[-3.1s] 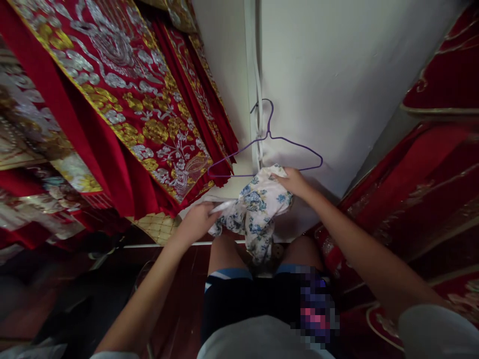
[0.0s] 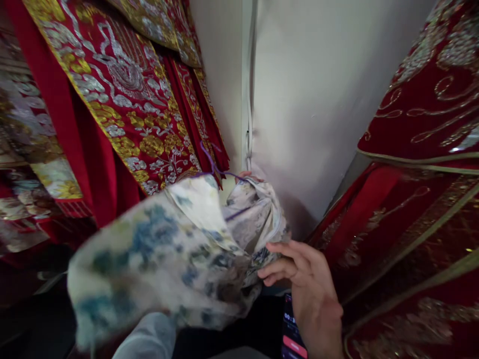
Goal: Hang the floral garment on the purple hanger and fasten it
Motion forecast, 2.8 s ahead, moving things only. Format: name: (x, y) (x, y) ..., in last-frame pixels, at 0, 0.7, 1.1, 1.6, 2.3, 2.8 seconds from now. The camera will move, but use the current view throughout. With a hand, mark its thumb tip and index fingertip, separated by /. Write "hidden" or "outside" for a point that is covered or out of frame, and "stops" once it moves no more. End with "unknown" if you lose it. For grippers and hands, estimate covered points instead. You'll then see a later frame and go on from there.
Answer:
white floral garment: (187, 254) (229, 228) (238, 222) (239, 219) (244, 215) (245, 218)
right hand: (346, 308)/(293, 247) (267, 244)/(265, 244) (255, 239)/(259, 237) (252, 242)/(253, 245) (252, 247)/(250, 257) (251, 180)/(250, 186)

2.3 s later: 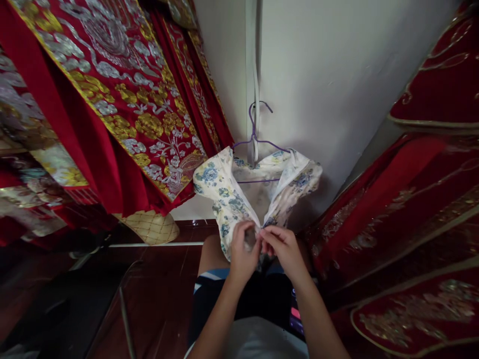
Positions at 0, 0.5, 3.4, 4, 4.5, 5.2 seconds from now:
white floral garment: (251, 199) (252, 202) (256, 233) (247, 214) (251, 215) (264, 213)
left hand: (254, 236)/(251, 229) (257, 236)/(259, 240) (227, 241)/(220, 245) (208, 198)/(211, 199) (210, 187)/(207, 197) (226, 173)/(234, 170)
right hand: (260, 231)/(258, 241) (258, 162)/(257, 169) (269, 203)/(263, 199) (272, 177)/(272, 182) (274, 180)/(276, 188) (292, 170)/(317, 142)

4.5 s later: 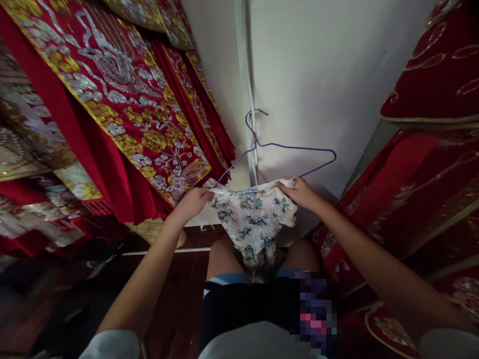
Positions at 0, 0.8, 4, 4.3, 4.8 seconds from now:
white floral garment: (254, 217) (267, 215) (264, 199) (255, 208) (257, 205)
purple wire hanger: (257, 151) (257, 149) (285, 118) (250, 140) (261, 148)
left hand: (213, 192)/(211, 202) (227, 178)/(235, 175) (213, 210)/(228, 206) (235, 223)/(227, 213) (257, 232)/(252, 222)
right hand: (275, 182)/(278, 189) (293, 171)/(315, 142) (347, 167)/(345, 166) (324, 166)/(321, 170) (265, 226)/(268, 233)

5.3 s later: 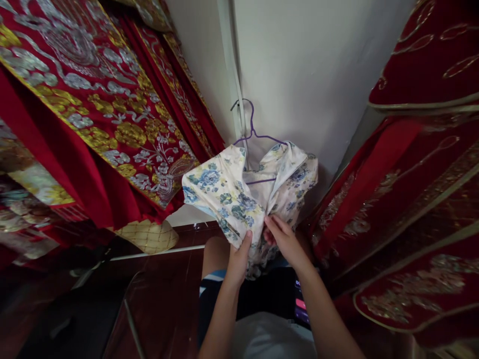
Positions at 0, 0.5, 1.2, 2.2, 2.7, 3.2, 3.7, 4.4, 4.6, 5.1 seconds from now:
white floral garment: (251, 199) (250, 203) (249, 200) (256, 205) (242, 200) (260, 199) (272, 240) (264, 211) (245, 207) (257, 214)
left hand: (249, 230)/(243, 220) (244, 231)/(237, 221) (264, 232)/(266, 236) (252, 166)/(254, 164) (183, 154)/(186, 159) (210, 204)/(212, 203) (270, 220)/(272, 224) (230, 228)/(223, 237) (212, 217)/(209, 223) (204, 203)/(205, 213)
right hand: (264, 218)/(264, 228) (273, 226)/(274, 239) (267, 221)/(265, 231) (258, 163)/(257, 174) (255, 194)/(255, 202) (262, 216)/(266, 227) (276, 210)/(266, 221) (275, 178)/(278, 179) (253, 169)/(252, 172) (273, 177)/(279, 182)

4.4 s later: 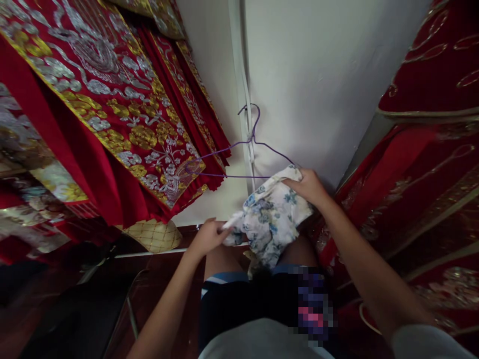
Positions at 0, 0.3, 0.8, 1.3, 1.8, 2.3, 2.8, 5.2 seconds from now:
white floral garment: (269, 214) (250, 210) (262, 216) (253, 224) (267, 206) (272, 199) (271, 199) (243, 201)
purple wire hanger: (253, 147) (253, 147) (253, 147) (264, 145) (257, 143) (256, 139) (258, 139) (240, 146)
left hand: (235, 230)/(227, 239) (217, 218)/(214, 224) (210, 204)/(210, 214) (234, 163)/(234, 170) (226, 161)/(224, 168) (215, 168)/(219, 166) (219, 186)/(208, 174) (246, 240)/(246, 237)
right hand: (281, 182)/(285, 182) (259, 172)/(258, 174) (279, 180)/(284, 185) (277, 188)/(280, 191) (318, 169)/(317, 154) unknown

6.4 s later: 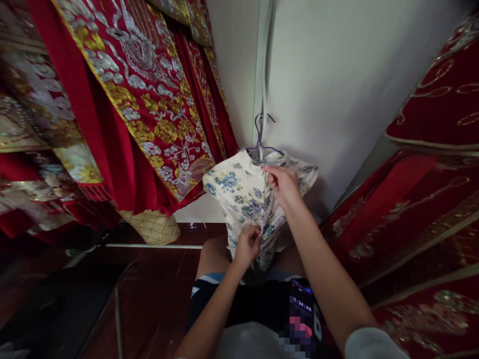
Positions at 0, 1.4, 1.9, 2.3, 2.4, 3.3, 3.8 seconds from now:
white floral garment: (254, 199) (255, 203) (265, 210) (264, 246) (268, 249) (252, 223) (251, 221)
left hand: (260, 236)/(261, 239) (206, 200)/(207, 199) (234, 218)/(235, 219) (261, 217)/(263, 222) (267, 217)/(269, 222) (224, 216)/(222, 223) (209, 208)/(211, 208)
right hand: (264, 168)/(265, 171) (262, 219)/(267, 227) (274, 222)/(279, 231) (284, 220)/(275, 223) (284, 219)/(268, 229) (268, 176)/(265, 177) (271, 183)/(276, 190)

